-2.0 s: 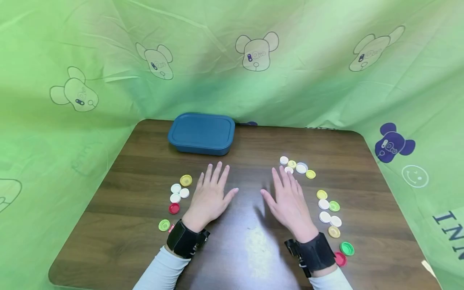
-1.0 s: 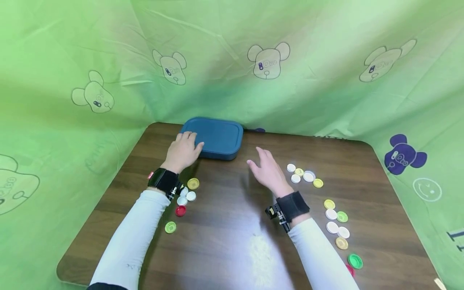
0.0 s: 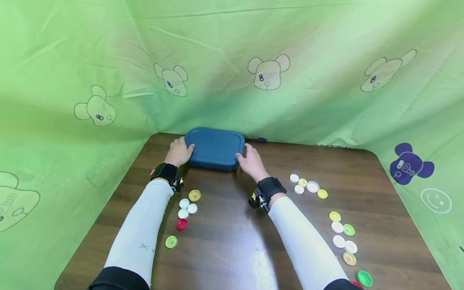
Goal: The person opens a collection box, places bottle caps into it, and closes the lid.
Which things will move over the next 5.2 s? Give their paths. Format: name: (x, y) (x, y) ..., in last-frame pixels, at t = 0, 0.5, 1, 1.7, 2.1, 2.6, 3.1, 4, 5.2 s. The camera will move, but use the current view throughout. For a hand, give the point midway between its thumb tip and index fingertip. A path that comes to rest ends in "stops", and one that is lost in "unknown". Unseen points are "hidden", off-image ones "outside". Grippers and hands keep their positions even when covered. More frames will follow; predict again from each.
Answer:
blue plastic box: (214, 165) (215, 165) (218, 168) (229, 179) (234, 189) (244, 204) (254, 225) (268, 247) (270, 248)
blue plastic lid: (215, 146) (215, 147) (219, 149) (230, 159) (236, 167) (246, 180) (255, 198) (268, 215) (268, 218)
left hand: (186, 140) (186, 141) (191, 144) (201, 154) (208, 161) (214, 176) (221, 194) (232, 213) (232, 216)
right hand: (242, 148) (239, 150) (244, 153) (258, 162) (266, 171) (278, 186) (290, 207) (307, 226) (307, 230)

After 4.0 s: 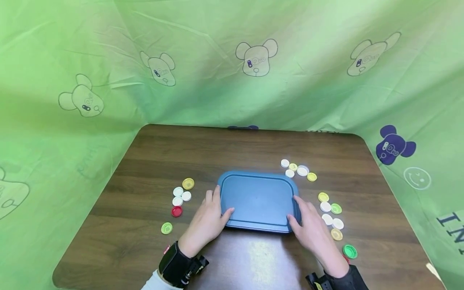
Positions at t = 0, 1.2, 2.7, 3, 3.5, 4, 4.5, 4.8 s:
blue plastic lid: (258, 201) (259, 203) (259, 203) (259, 202) (259, 200) (260, 196) (258, 186) (260, 181)
left hand: (225, 201) (224, 204) (219, 194) (219, 194) (217, 191) (215, 187) (211, 185) (210, 183)
right hand: (296, 209) (297, 213) (302, 205) (302, 204) (303, 202) (308, 195) (307, 191) (307, 190)

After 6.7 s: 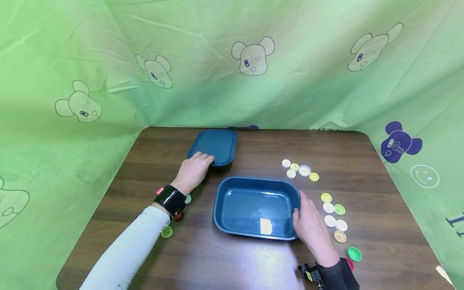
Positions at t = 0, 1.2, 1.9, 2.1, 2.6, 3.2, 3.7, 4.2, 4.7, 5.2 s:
light green bottle cap: (167, 231) (167, 231) (167, 231) (167, 231) (167, 231) (167, 231) (168, 232) (169, 231) (183, 222) (209, 210)
left hand: (210, 162) (208, 168) (194, 180) (189, 187) (173, 211) (171, 229) (169, 233) (168, 235) (182, 227) (210, 214)

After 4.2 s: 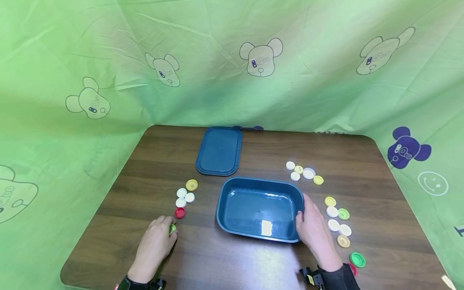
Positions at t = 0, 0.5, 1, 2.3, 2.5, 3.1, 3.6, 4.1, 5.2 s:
light green bottle cap: (173, 229) (187, 220) (213, 209) (238, 216) stops
left hand: (171, 232) (186, 225) (214, 213) (240, 222) (241, 223) (234, 211) (202, 208) (184, 220) (179, 215)

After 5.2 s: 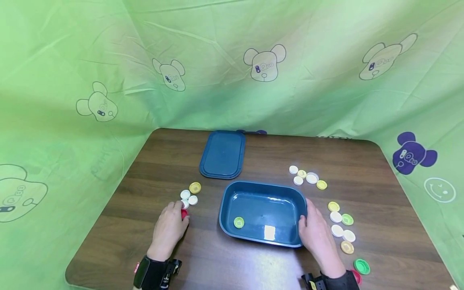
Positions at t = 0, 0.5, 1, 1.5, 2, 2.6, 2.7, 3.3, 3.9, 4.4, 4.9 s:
red bottle cap: (184, 213) (190, 210) (215, 203) (236, 202) (241, 203) stops
left hand: (182, 217) (189, 214) (216, 207) (238, 207) (243, 207) (239, 202) (232, 197) (188, 203) (182, 208) stops

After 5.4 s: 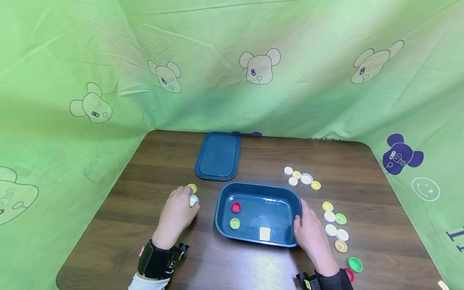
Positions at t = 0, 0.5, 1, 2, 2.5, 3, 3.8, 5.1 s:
white bottle cap: (194, 200) (226, 203) (234, 208) (232, 213) stops
white bottle cap: (181, 195) (181, 195) (181, 195) (181, 195) (181, 195) (181, 195) (182, 193) (205, 190)
left hand: (192, 202) (227, 207) (235, 212) (236, 212) (198, 194) (182, 197) (179, 196) (205, 195)

